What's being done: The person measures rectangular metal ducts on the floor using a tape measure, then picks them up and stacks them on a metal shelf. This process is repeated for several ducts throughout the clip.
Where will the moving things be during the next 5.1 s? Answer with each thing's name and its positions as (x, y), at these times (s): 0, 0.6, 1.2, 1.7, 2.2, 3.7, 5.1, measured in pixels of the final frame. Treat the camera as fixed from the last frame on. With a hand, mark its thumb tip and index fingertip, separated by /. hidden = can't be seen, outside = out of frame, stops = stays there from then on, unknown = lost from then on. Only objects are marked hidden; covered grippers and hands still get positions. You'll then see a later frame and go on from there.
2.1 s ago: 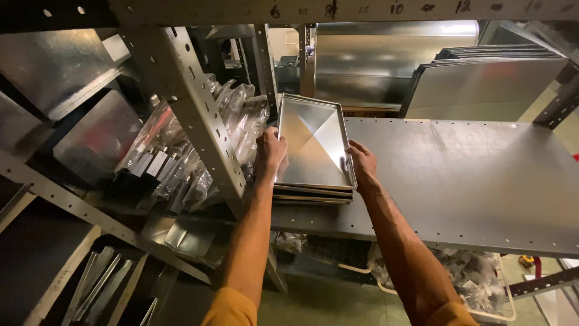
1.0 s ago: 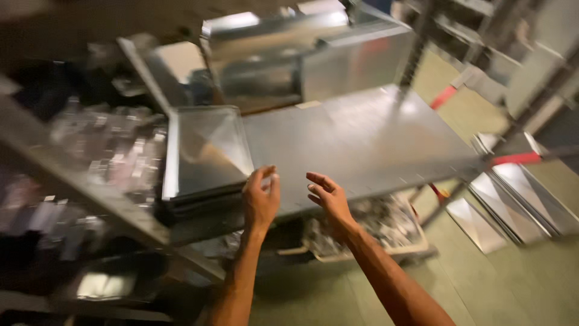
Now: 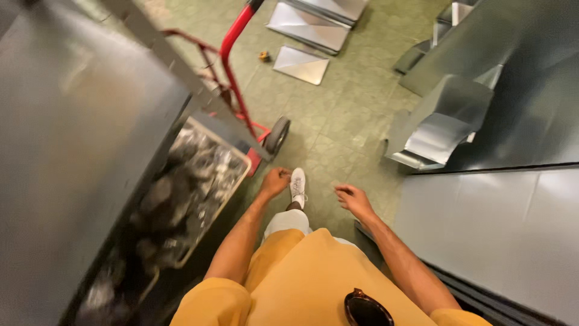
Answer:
left hand: (289, 176)/(291, 173) (311, 121)/(310, 124) (341, 64)/(340, 64) (328, 45)/(330, 50) (296, 2)/(298, 6) outside outside
right hand: (337, 192)/(334, 187) (386, 144)/(389, 146) (403, 75)/(403, 81) (387, 62)/(387, 68) (369, 40)/(369, 45) (263, 2)/(265, 9) outside

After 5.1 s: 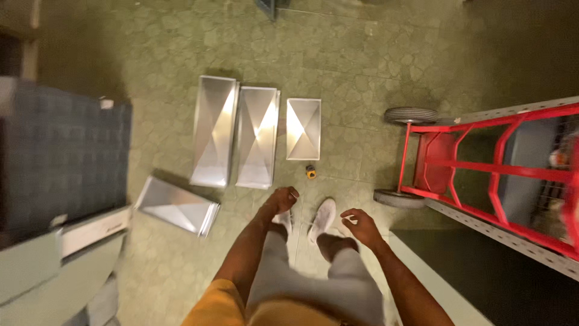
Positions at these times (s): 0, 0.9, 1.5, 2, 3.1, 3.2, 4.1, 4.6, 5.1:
left hand: (296, 198)/(299, 196) (318, 168)/(307, 163) (299, 118)/(299, 119) (313, 148)/(312, 148) (315, 149)/(314, 150) (314, 148)/(314, 149) (313, 149)/(313, 149) (314, 161)/(313, 159) (304, 158)/(303, 167)
right hand: (343, 219)/(341, 215) (306, 179)/(308, 161) (307, 176)/(309, 164) (304, 173)/(311, 165) (306, 176)/(308, 176) (306, 175)/(309, 175) (307, 175)/(309, 176) (305, 176)/(312, 166) (303, 183)/(306, 170)

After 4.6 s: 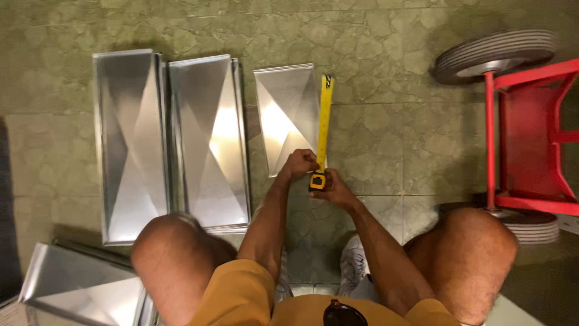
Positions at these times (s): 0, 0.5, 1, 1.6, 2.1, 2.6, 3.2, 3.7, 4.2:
small rectangular metal duct cap: (289, 118) (289, 118) (289, 118) (294, 109) (272, 41) hidden hidden hidden hidden
yellow tape measure: (318, 181) (308, 195) stops
left hand: (319, 166)/(317, 162) (301, 164)/(302, 178) (287, 163)/(286, 172) (269, 130)/(271, 140) (231, 108)/(234, 115) unknown
right hand: (307, 195)/(317, 174) (306, 207)/(309, 183) (327, 184)/(330, 164) (328, 129)/(331, 137) (363, 124)/(363, 137) unknown

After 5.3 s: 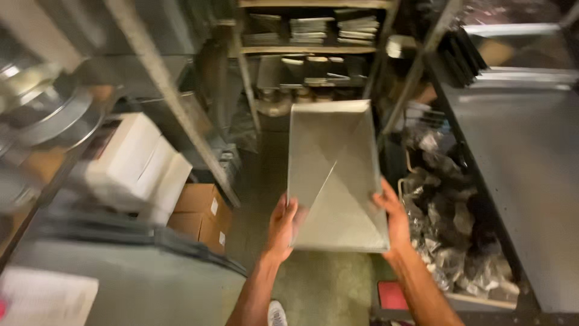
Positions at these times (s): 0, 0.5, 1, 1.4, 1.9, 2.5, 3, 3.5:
small rectangular metal duct cap: (336, 175) (384, 127) (451, 74) (515, 42) (533, 48) (524, 63) (521, 61) (519, 59)
left hand: (294, 195)/(294, 187) (337, 128)/(337, 124) (410, 72)/(411, 71) (483, 30)/(480, 32) (508, 23)/(507, 31) (502, 48)/(503, 53) (506, 45)/(514, 44) (504, 45)/(512, 44)
right hand: (373, 194)/(376, 175) (412, 149)/(418, 135) (469, 93)/(488, 81) (527, 69)/(532, 73) (543, 83)/(552, 88) (530, 85)/(541, 90) (531, 68)/(536, 86) (525, 64)/(537, 81)

